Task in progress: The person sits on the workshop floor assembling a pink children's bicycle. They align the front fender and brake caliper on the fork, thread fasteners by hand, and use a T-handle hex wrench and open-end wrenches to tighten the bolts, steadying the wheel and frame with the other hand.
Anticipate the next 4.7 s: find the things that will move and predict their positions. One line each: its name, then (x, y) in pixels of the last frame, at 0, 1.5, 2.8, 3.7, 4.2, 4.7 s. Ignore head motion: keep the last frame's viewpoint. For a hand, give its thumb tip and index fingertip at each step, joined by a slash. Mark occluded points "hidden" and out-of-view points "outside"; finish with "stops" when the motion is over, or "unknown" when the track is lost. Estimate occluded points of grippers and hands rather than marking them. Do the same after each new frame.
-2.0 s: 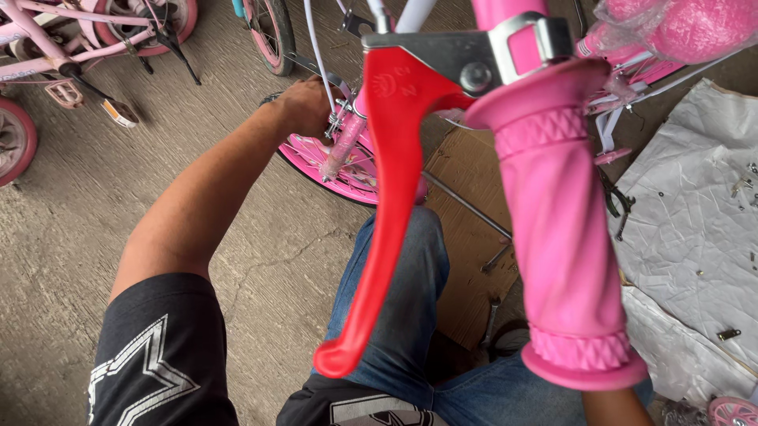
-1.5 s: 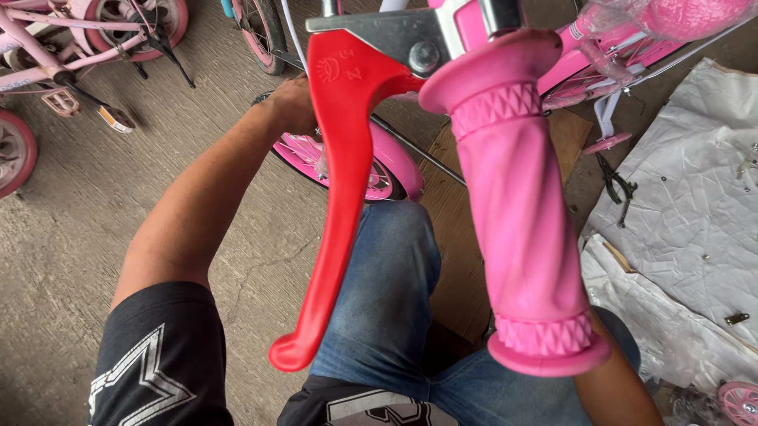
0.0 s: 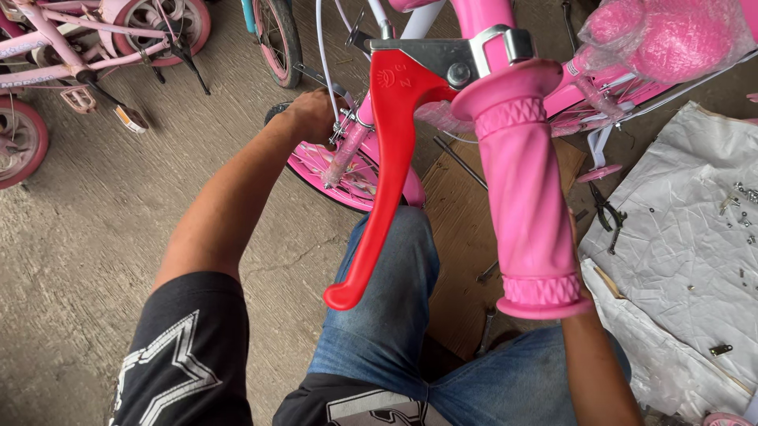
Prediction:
pink children's bicycle: (359, 128) (400, 96) (420, 120) (443, 102) (457, 96) (446, 99)
T-handle socket wrench: (467, 168) (486, 236) (508, 248) (502, 247) (506, 248) (562, 209)
left hand: (335, 152)/(350, 104) (347, 156)/(343, 114) (372, 202)/(344, 144) (397, 177)/(374, 116) (406, 168)/(389, 111) (404, 168)/(391, 115)
right hand: (521, 219)/(522, 213) (536, 270)/(533, 252) (541, 266)/(531, 250) (535, 266)/(532, 260) (550, 276)/(542, 261) (610, 229)/(605, 218)

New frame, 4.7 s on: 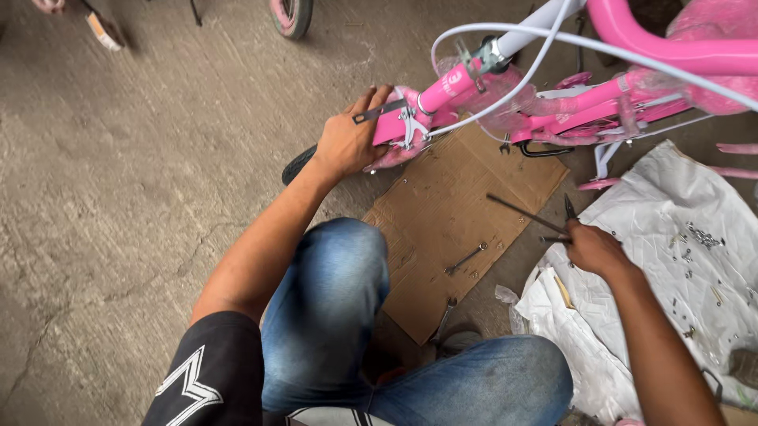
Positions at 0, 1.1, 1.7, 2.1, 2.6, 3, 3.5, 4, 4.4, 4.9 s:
pink children's bicycle: (450, 89) (470, 102) (463, 110) (460, 100) stops
T-handle socket wrench: (533, 218) (433, 248) stops
left hand: (394, 149)/(393, 92) (406, 163)/(412, 92) (413, 171)/(418, 93) (411, 158)/(418, 92) (409, 155)/(412, 92) (411, 157)/(414, 95) (412, 159)/(424, 99) (413, 163)/(413, 91) stops
right hand: (569, 245)/(567, 234) (416, 161)/(423, 154) (425, 180)/(421, 182) (419, 179)/(411, 183) (423, 172)/(415, 176) (434, 172)/(425, 174) (429, 179)/(422, 183) (418, 181)/(410, 187) (410, 175)/(414, 173) (420, 161)/(432, 142)

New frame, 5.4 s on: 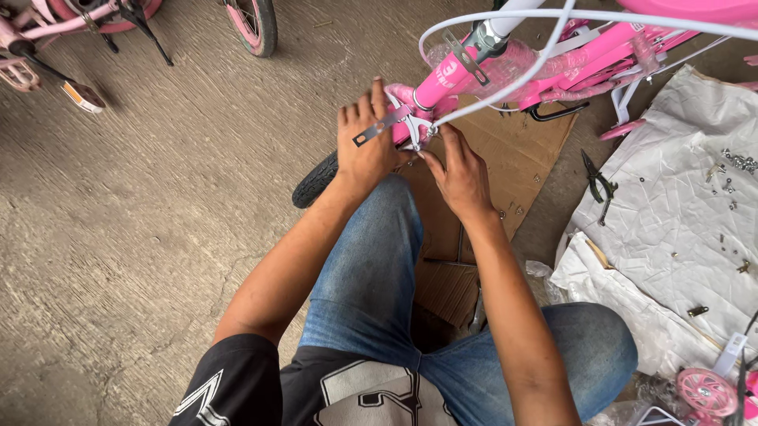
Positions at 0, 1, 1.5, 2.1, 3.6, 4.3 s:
T-handle socket wrench: (459, 243) (459, 243) (459, 243) (459, 243) (461, 210) (465, 211)
left hand: (408, 160)/(374, 81) (398, 153)/(367, 100) (401, 148)/(375, 98) (397, 148)/(375, 93) (413, 154)/(370, 88) outside
right hand: (423, 153)/(442, 122) (405, 161)/(409, 163) (411, 154)/(412, 160) (412, 150)/(405, 152) (446, 268)/(449, 249) (443, 259)/(454, 234)

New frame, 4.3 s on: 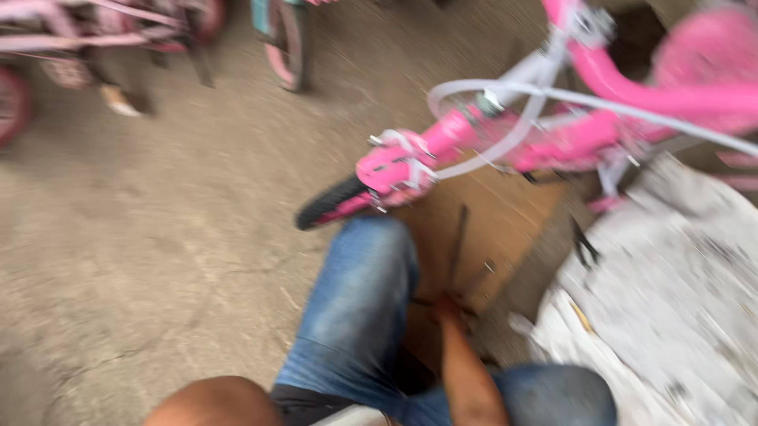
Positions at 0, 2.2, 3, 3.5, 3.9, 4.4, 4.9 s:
pink children's bicycle: (456, 133) (456, 133) (456, 133) (456, 133) (390, 187) (375, 187) (366, 188)
T-handle socket wrench: (456, 258) (449, 258) (453, 236) (442, 282) (436, 291) (439, 278) (429, 271)
left hand: outside outside (379, 271)/(365, 232) (378, 228)/(375, 205) (377, 198)/(387, 193) (397, 185)/(413, 193) (401, 186)/(420, 192)
right hand: (430, 305)/(443, 282) (428, 304)/(431, 295) (455, 257)/(461, 242) (466, 334)/(461, 323) (468, 364)/(463, 347) (469, 350)/(464, 332) (455, 336)/(436, 324)

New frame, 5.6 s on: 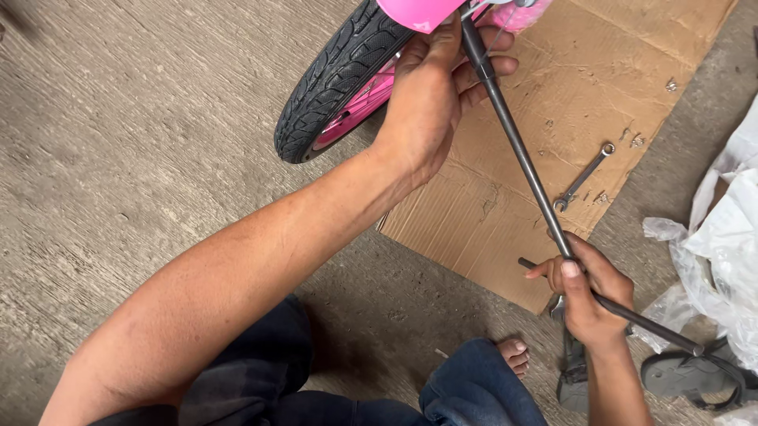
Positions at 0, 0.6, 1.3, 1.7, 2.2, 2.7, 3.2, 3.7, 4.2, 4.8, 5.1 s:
pink children's bicycle: (367, 53) (369, 51) (369, 49) (369, 50) (360, 59) (356, 64) (355, 63) (351, 71) (351, 76) stops
T-handle socket wrench: (529, 172) (570, 170) (599, 200) (595, 192) (572, 178) (536, 218) (574, 195) (609, 199) (614, 201) stops
left hand: (450, 20)/(494, 28) (459, 25)/(489, 22) (475, 23)/(491, 11) (476, 25)/(491, 14) (472, 22)/(487, 15) (471, 8)/(479, 13) (437, 27)/(455, 15) (437, 31)/(462, 13) (439, 35)/(455, 15) (441, 34)/(461, 24) (443, 35)/(462, 20)
right hand: (571, 265)/(557, 232) (639, 287)/(646, 240) (656, 309)/(664, 265) (671, 309)/(659, 265) (620, 291)/(626, 255) (577, 295)/(582, 270) (598, 292)/(615, 266) (616, 297)/(636, 272) (623, 301)/(638, 275) stops

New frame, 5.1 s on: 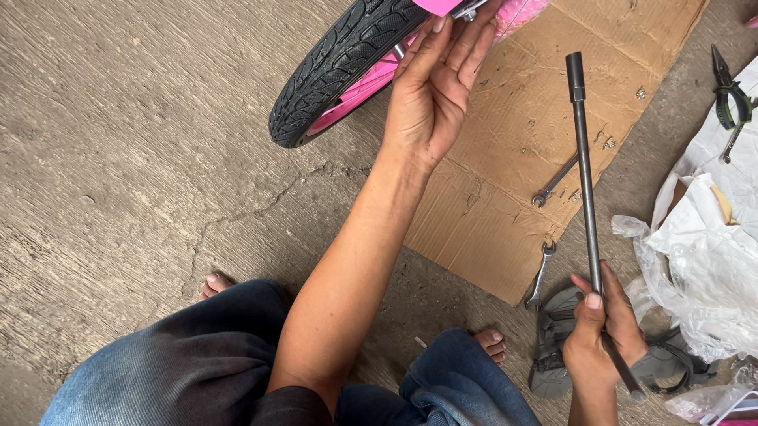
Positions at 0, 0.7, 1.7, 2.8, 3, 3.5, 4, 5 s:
pink children's bicycle: (348, 59) (343, 64) (341, 65) (338, 71) (338, 67) (337, 74) (337, 76) (346, 70)
T-handle socket wrench: (589, 199) (607, 208) (537, 185) (516, 166) (518, 162) (524, 169) (530, 168) (545, 173)
left hand: (440, 28)/(457, 15) (432, 31)/(447, 19) (428, 30)/(447, 13) (426, 30)/(448, 21) (441, 18)/(472, 19) (452, 9)/(476, 38) (457, 8)/(486, 38) outside/(505, 33)
right hand: (593, 290)/(607, 266) (610, 300)/(622, 275) (574, 283)/(590, 255) (556, 251)/(540, 218) (555, 254)/(547, 221) (561, 260)/(557, 227) (566, 253)/(556, 217) (581, 262)/(618, 237)

